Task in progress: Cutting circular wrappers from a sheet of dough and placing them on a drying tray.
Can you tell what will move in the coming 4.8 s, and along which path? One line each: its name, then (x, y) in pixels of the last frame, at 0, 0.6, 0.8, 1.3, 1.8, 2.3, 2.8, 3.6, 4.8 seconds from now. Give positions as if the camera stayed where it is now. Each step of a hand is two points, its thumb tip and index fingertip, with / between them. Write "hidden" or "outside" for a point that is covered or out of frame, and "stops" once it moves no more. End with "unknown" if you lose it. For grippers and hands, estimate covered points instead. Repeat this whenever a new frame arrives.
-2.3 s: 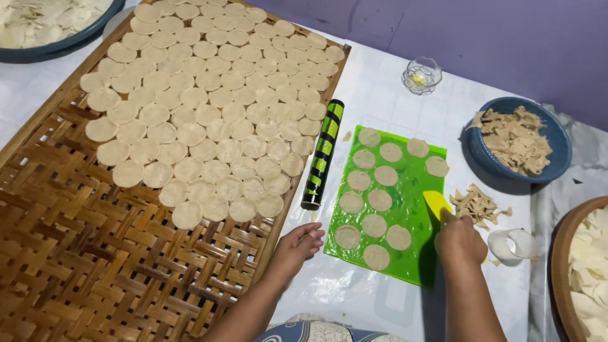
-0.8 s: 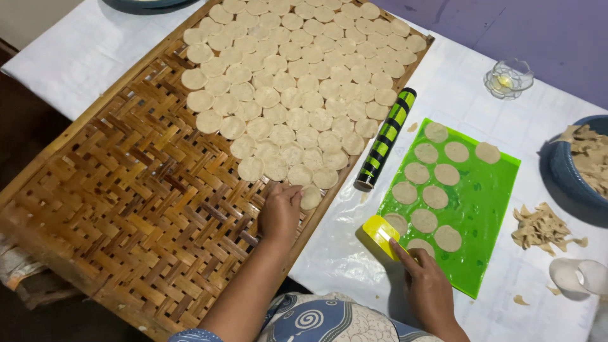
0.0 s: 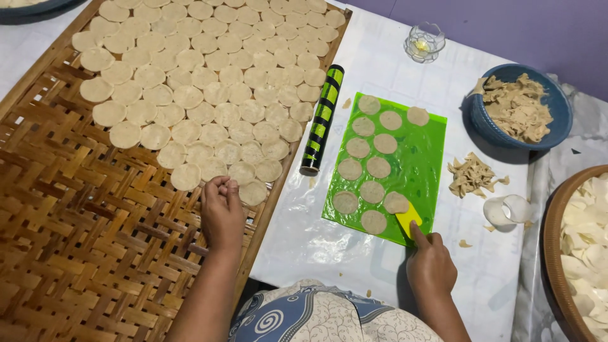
yellow spatula: (409, 219) (349, 222) (342, 222) (388, 205) (402, 189) (355, 199) (328, 210) (368, 187) (415, 150)
round dough wrapper: (396, 202) (329, 216) (302, 213) (228, 193) stops
round dough wrapper: (378, 167) (378, 167) (378, 167) (378, 167) (378, 167) (335, 190) (240, 200) (200, 195) (200, 195)
left hand: (234, 184)/(229, 181) (317, 217)/(318, 214) (287, 212)/(288, 209) (213, 195)/(215, 189) (216, 191)/(199, 175) (297, 200)/(299, 192) (235, 203)/(236, 198) (184, 194)/(160, 177) (305, 220)/(308, 199)
right hand: (420, 249)/(412, 227) (375, 254)/(354, 227) (370, 252)/(350, 229) (408, 244)/(396, 216) (418, 221)/(405, 197) (379, 226)/(363, 203) (358, 237)/(338, 217) (390, 223)/(376, 195) (423, 168)/(417, 157)

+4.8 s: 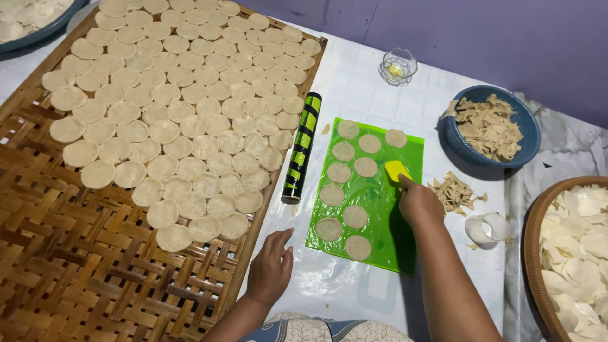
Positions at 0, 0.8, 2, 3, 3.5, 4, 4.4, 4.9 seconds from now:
yellow spatula: (397, 173) (381, 185) (305, 230) (396, 232) (375, 227) (339, 236) (324, 236) (327, 235)
round dough wrapper: (366, 167) (366, 168) (232, 210) (137, 209) (133, 212) stops
round dough wrapper: (355, 217) (355, 217) (355, 217) (355, 217) (358, 214) (313, 232) (213, 219) (131, 194)
left hand: (289, 251)/(291, 229) (289, 251)/(291, 229) (234, 215)/(236, 211) (113, 206)/(96, 201) (153, 206)/(132, 193) (295, 218)/(311, 226) (224, 212)/(221, 203) (120, 193)/(125, 186)
right hand: (406, 191)/(399, 179) (396, 205)/(384, 191) (329, 258)/(311, 236) (406, 260)/(397, 241) (386, 254)/(377, 234) (363, 266)/(342, 244) (349, 263)/(332, 244) (352, 261)/(334, 244)

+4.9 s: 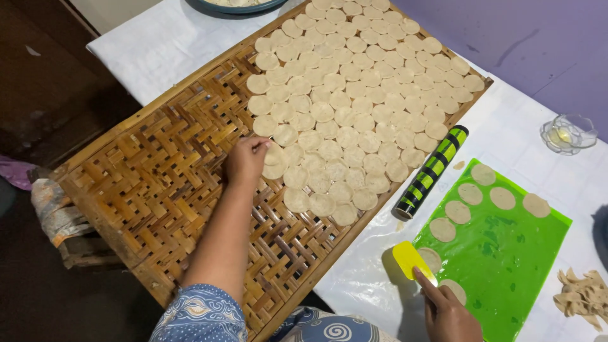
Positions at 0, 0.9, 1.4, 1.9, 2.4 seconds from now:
yellow spatula: (411, 262) (437, 247) (413, 249) (397, 246) (405, 246)
round dough wrapper: (274, 152) (264, 144) stops
round dough wrapper: (443, 229) (443, 229) (405, 224) (299, 172) (249, 137)
left hand: (264, 148)/(268, 145) (318, 178)/(312, 161) (380, 207)/(390, 225) (297, 173)/(299, 168) (240, 131)/(243, 130)
right hand: (429, 300)/(415, 274) (440, 276)/(437, 253) (430, 283)/(416, 253) (415, 282)/(404, 256) (423, 282)/(411, 257)

